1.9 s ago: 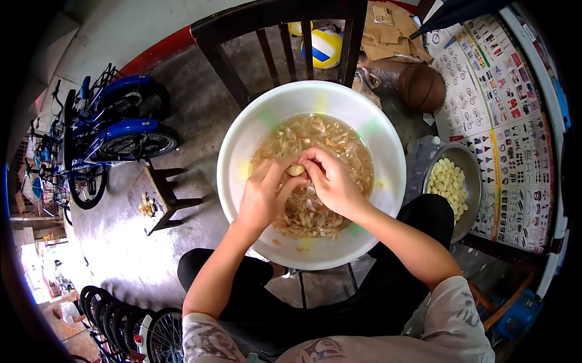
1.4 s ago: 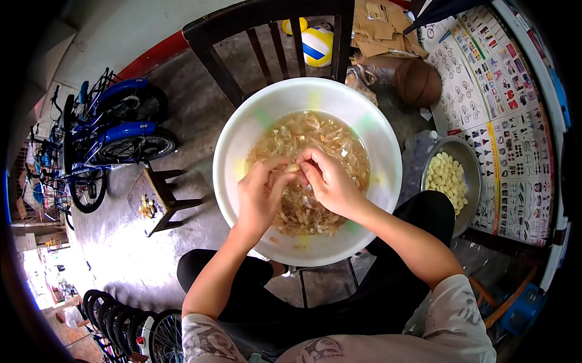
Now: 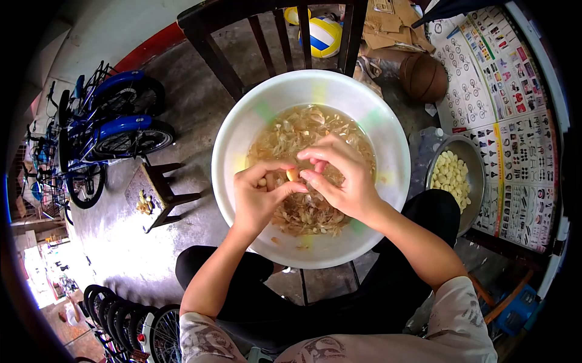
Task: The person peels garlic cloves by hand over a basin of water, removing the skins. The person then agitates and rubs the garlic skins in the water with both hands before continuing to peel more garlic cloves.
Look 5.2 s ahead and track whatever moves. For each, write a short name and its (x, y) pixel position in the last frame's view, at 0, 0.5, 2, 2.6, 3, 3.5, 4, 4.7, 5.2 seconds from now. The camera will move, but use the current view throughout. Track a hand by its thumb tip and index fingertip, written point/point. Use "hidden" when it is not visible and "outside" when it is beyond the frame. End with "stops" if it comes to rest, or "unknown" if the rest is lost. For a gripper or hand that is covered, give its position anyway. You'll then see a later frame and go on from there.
garlic clove: (292, 175) (299, 191) (291, 181) (301, 193) (302, 197) (294, 186) (301, 193) (299, 184) (298, 179)
garlic clove: (262, 182) hidden (272, 186) (271, 188) (271, 189) (270, 191) hidden hidden hidden
left hand: (300, 183)/(289, 166) (306, 200)/(300, 184) (299, 191)/(296, 178) (310, 204)/(300, 189) (307, 208)/(300, 195) (302, 196)/(295, 181) (308, 200)/(295, 185) (300, 191)/(297, 179) (299, 183)/(295, 172)
right hand: (305, 174)/(302, 159) (307, 192)/(307, 186) (312, 191)/(318, 185) (311, 197)/(310, 190) (311, 198)/(309, 192) (311, 198)/(313, 191) (310, 194)/(311, 188) (306, 187)/(314, 183) (309, 181)/(305, 169)

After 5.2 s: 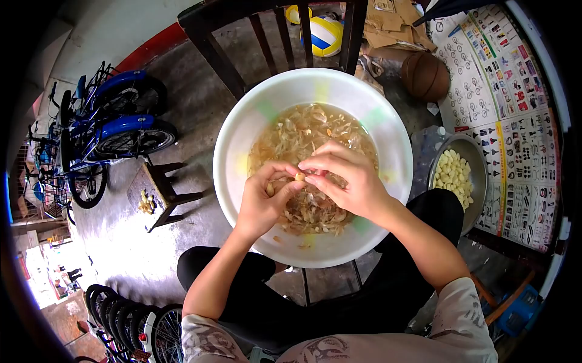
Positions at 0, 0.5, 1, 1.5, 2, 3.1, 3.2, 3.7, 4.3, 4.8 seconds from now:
garlic clove: (300, 177) (306, 191) (306, 182) (295, 179) hidden (298, 183) (301, 182) (305, 173) (304, 176) (302, 185)
left hand: (301, 181)/(297, 170) (307, 199)/(305, 182) (303, 187)/(300, 172) (293, 182)/(288, 173) (293, 188)/(293, 176) (293, 185)/(289, 180) (293, 185)/(291, 182) (292, 186)/(291, 183) (298, 188)/(297, 168) (305, 197)/(302, 173)
right hand: (311, 179)/(307, 167) (313, 195)/(315, 189) (314, 179)/(317, 174) (309, 181)/(312, 175) (305, 198)/(293, 184) (309, 194)/(302, 181) (308, 189)/(304, 178) (309, 179)/(303, 163) (311, 178)/(305, 170) (310, 184)/(306, 178)

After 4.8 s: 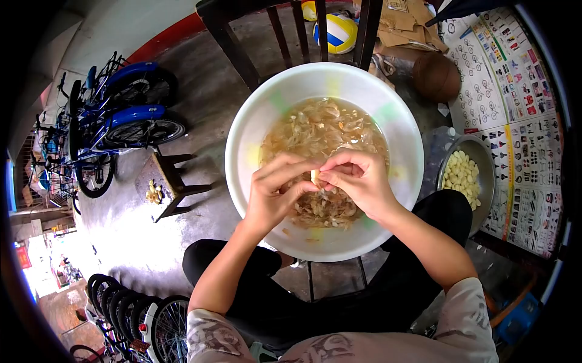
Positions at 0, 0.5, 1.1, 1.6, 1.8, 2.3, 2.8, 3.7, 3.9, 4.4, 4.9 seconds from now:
garlic clove: (315, 176) (313, 179) (314, 175) (314, 176) (319, 176) (309, 168) (299, 160) (309, 169) (307, 169) (314, 173) (318, 171)
left hand: (317, 188)/(315, 164) (315, 186)/(310, 173) (311, 182)/(306, 170) (311, 183)/(311, 164) (308, 186)/(312, 172) (304, 180)/(309, 167) (295, 169)/(293, 156) (306, 176)/(306, 167) (301, 173)/(305, 163) (310, 180)/(311, 173) (316, 174)/(319, 176)
right hand: (323, 175)/(319, 169) (326, 179)/(320, 167) (325, 177)/(326, 173) (322, 181)/(326, 177) (324, 178)/(329, 175) (326, 169)/(330, 166) (342, 165)/(335, 164) (331, 165)/(332, 162) (341, 155)/(339, 150) (324, 175)/(319, 161) (330, 170)/(322, 148)

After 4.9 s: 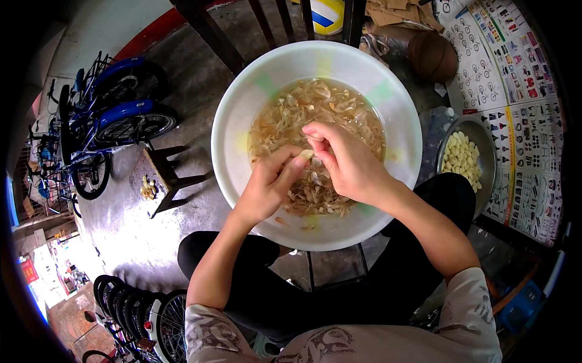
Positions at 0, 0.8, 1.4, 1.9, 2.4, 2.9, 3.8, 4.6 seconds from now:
garlic clove: (306, 155) (304, 161) (307, 169) (294, 154) (302, 150) (301, 146) (301, 148) (304, 156)
left hand: (304, 159)/(308, 161) (301, 168)/(305, 163) (302, 175)/(304, 169) (293, 162)/(285, 155) (297, 157)/(295, 148) (296, 152)/(296, 136) (294, 154)/(295, 141) (296, 158)/(299, 154)
right hand: (319, 155)/(308, 130) (315, 162)/(304, 142) (320, 148)/(313, 134) (334, 160)/(331, 157) (312, 149)/(304, 145) (317, 146)/(306, 144) (314, 151)/(306, 146) (307, 158)/(299, 151)

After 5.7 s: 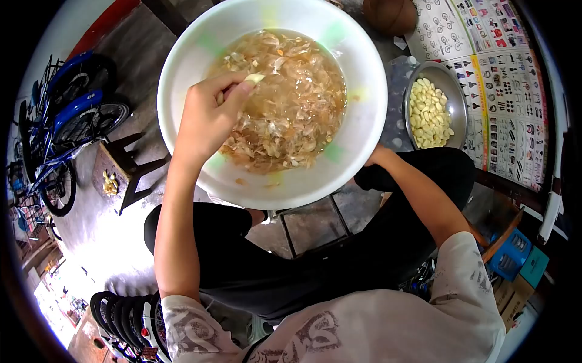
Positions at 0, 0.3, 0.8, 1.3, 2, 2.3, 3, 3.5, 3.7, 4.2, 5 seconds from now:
garlic clove: (255, 79) (254, 78) (265, 84) (285, 90) (314, 99) (309, 102) hidden hidden hidden hidden hidden
garlic clove: hidden hidden hidden hidden (281, 96) (285, 109) (293, 100) (285, 109) (291, 115) (293, 127) (284, 139)
left hand: (247, 85)/(245, 86) (248, 85)/(245, 84) (261, 91)/(257, 91) (290, 118)/(295, 104) (279, 104)/(288, 90) (287, 117)/(289, 99) (274, 102)/(283, 93) (287, 117)/(289, 98) (290, 122)/(286, 115) (291, 137)/(293, 129) (274, 155)/(278, 149)
right hand: (357, 152)/(355, 146) (358, 143)/(357, 137) (391, 101)/(388, 91) (290, 116)/(281, 110) (290, 106)/(294, 86) (288, 107)/(293, 94) (302, 103)/(297, 100) (297, 122)/(298, 125) (303, 112)/(308, 108) (309, 134)/(312, 130) (294, 154)/(301, 149)

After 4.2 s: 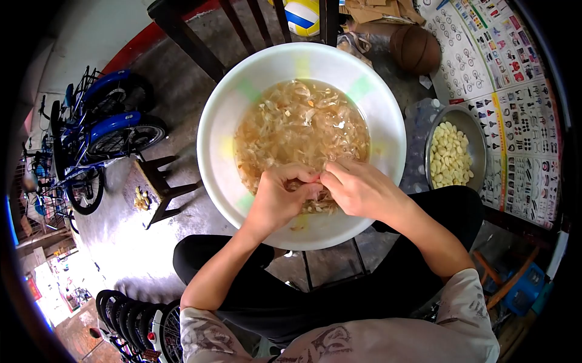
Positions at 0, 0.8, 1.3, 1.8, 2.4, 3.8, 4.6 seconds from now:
garlic clove: (317, 181) (309, 192) (303, 200) (303, 182) (313, 181) (307, 194) (287, 160)
left hand: (316, 189)/(317, 182) (299, 206)/(303, 201) (296, 204)/(304, 192) (308, 195)/(311, 180) (303, 178)/(308, 165) (317, 206)/(309, 190) (279, 163)/(284, 147)
right hand: (331, 188)/(334, 184) (317, 205)/(323, 201) (316, 206)/(318, 209) (317, 191)/(319, 204) (328, 180)/(330, 191) (318, 195)/(316, 189) (344, 159)/(337, 150)

